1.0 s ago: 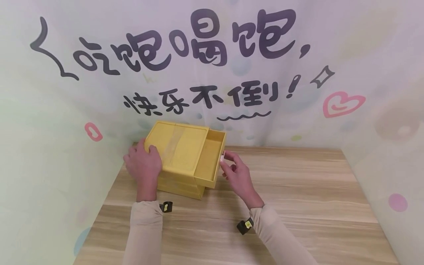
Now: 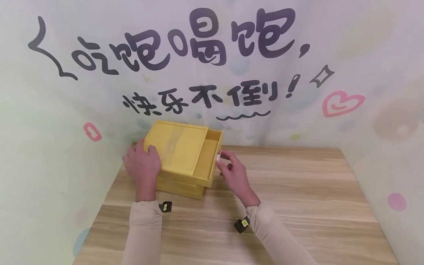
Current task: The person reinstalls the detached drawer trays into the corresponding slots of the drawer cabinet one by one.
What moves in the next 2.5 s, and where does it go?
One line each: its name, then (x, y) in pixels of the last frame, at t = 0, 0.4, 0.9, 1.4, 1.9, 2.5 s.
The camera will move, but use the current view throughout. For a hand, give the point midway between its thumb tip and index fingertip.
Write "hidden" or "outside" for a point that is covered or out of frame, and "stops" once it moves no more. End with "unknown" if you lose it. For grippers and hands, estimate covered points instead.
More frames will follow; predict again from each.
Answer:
right hand: (216, 156) (215, 156) (211, 155) (207, 155) (203, 154) unknown

